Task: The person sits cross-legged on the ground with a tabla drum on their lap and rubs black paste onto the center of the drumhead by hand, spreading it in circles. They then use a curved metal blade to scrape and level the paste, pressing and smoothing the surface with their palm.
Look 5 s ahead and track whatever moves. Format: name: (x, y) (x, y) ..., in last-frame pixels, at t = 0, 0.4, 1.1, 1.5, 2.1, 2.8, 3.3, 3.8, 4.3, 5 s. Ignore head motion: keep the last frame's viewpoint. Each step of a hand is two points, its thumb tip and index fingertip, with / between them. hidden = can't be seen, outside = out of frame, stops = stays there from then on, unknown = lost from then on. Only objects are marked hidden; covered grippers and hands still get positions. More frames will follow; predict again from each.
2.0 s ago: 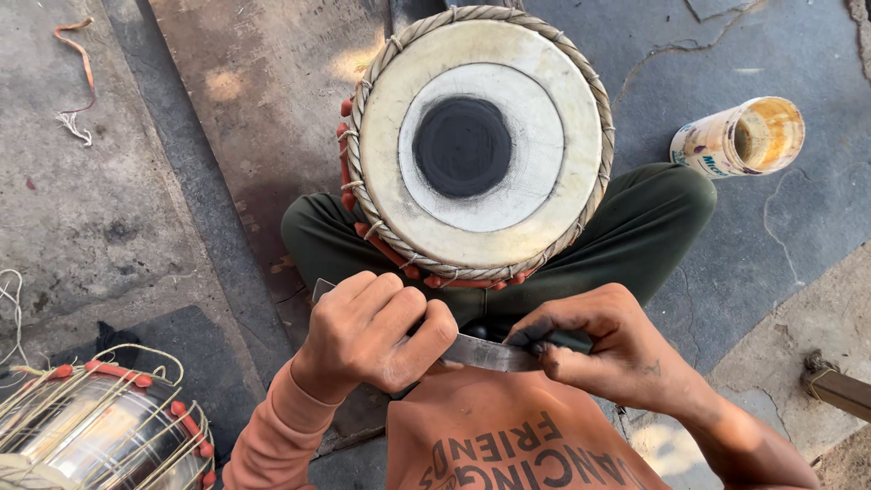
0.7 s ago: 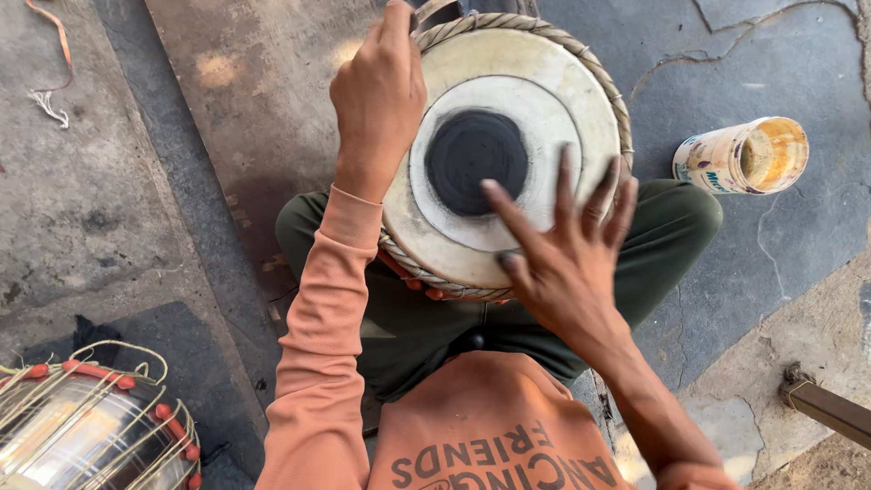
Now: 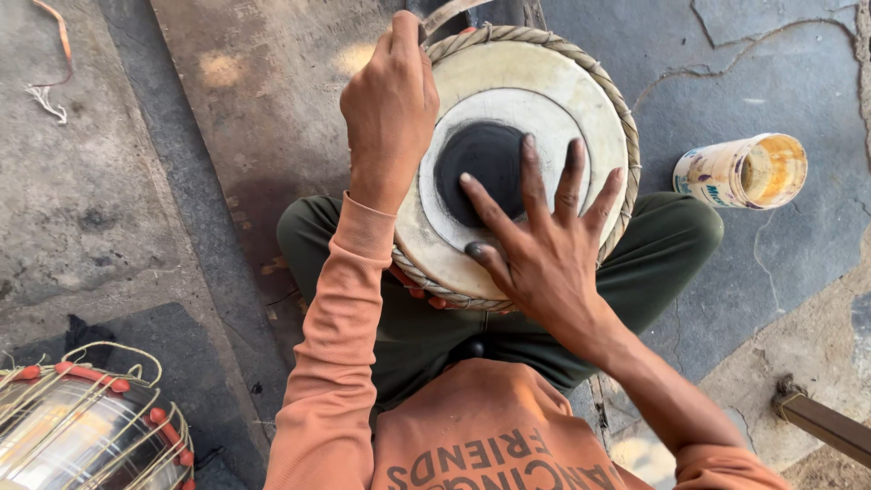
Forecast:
tabla drum with cream head and black center: (501, 166) (503, 166) (502, 167) (505, 168) (503, 151) (519, 154) stops
curved metal blade: (435, 19) (438, 20) (437, 19) (440, 20) (348, 50) (406, 29) (429, 26) (453, 24) (477, 21) (460, 18)
left hand: (417, 43)/(409, 25) (419, 46)/(411, 30) (415, 49)/(406, 40) (418, 49)/(408, 38) (342, 85)/(327, 78) (463, 37)/(462, 25) (460, 36)/(452, 39) (464, 31)/(456, 29) (460, 35)/(452, 14) (432, 42)/(420, 11)
right hand: (483, 241)/(469, 185) (512, 243)/(505, 191) (510, 234)/(505, 182) (487, 210)/(470, 162) (564, 191)/(576, 138) (506, 241)/(492, 187) (522, 257)/(504, 211) (533, 226)/(531, 170) (530, 213)/(527, 163) (541, 228)/(563, 170)

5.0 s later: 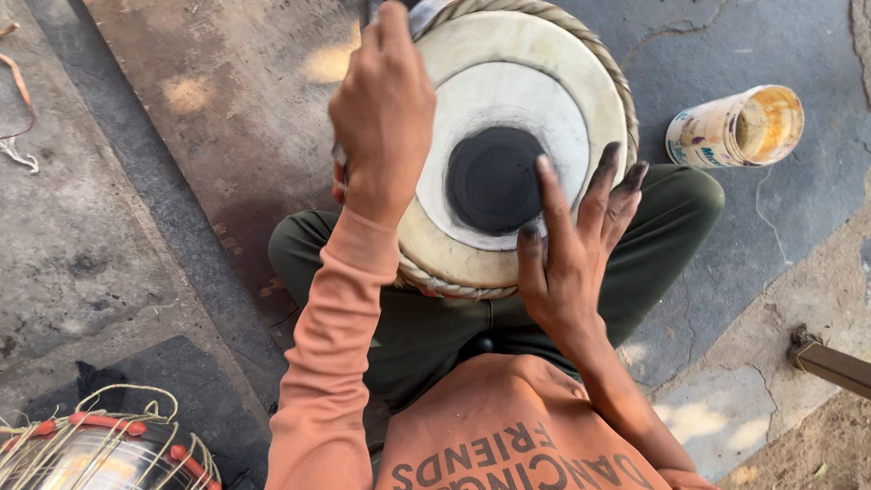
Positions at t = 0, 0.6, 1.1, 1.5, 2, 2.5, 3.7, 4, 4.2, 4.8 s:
tabla drum with cream head and black center: (498, 147) (460, 162) stops
curved metal blade: (422, 15) (447, 19) (445, 24) (445, 25) (444, 23) stops
left hand: (397, 44)/(379, 13) (412, 50)/(411, 5) (413, 48)/(411, 11) (418, 47)/(414, 10) (421, 45)/(414, 7) (420, 43)/(410, 5) stops
right hand: (535, 222)/(550, 161) (531, 245)/(502, 199) (486, 228)/(458, 178) (517, 234)/(485, 191) (509, 202)/(486, 151) (486, 218)/(461, 173) (486, 237)/(470, 185) (507, 213)/(495, 155) (503, 247)/(487, 189) (493, 241)/(474, 185)

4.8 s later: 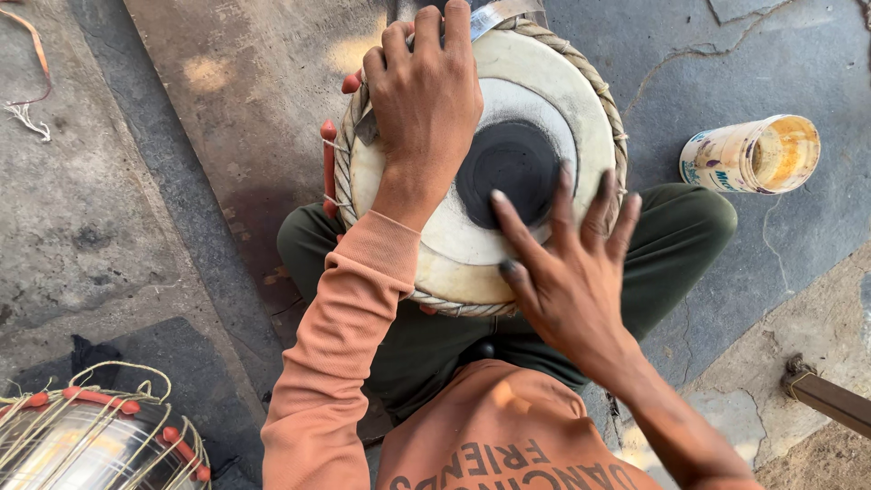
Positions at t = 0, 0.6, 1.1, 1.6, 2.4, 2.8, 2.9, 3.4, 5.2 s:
curved metal blade: (482, 20) (473, 31) hidden hidden (606, 243) (612, 275) (613, 280) (592, 298) (828, 342)
left hand: (455, 43)/outside (452, 35)/(445, 11) (450, 33)/(440, 34) (454, 31)/(441, 21) (549, 276)/(510, 253) (527, 301)/(503, 289) (524, 305)/(505, 288) (500, 329)/(488, 307) (292, 227)/(248, 195)
right hand: (508, 248)/(494, 190) (517, 201)/(502, 151) (503, 202)/(488, 151) (512, 195)/(507, 142) (624, 276)/(559, 226) (624, 310)/(563, 248) (612, 322)/(551, 253) (599, 338)/(559, 280) outside

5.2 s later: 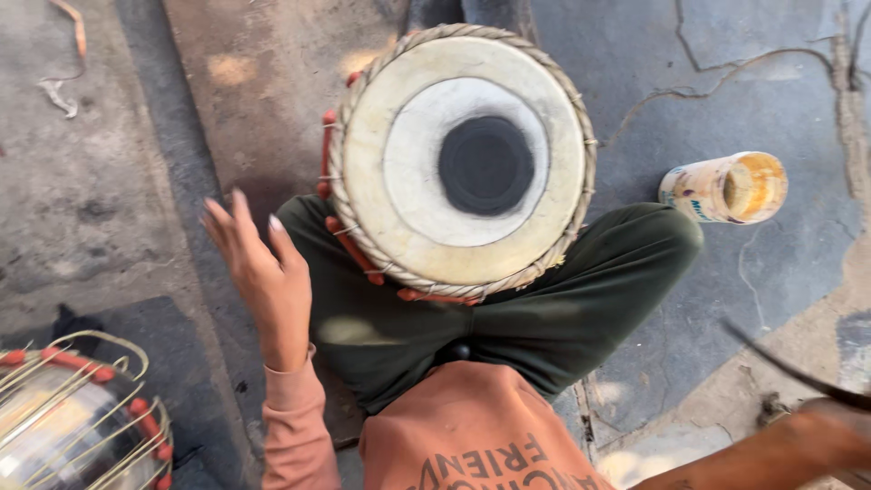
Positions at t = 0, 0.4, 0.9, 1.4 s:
left hand: (286, 205)/(249, 169) (545, 152)/(518, 53) (550, 169)/(535, 69) (551, 373)/(563, 307)
right hand: (865, 385)/outside (636, 292)/(652, 285) (693, 282)/(710, 279) (700, 276)/(715, 276)

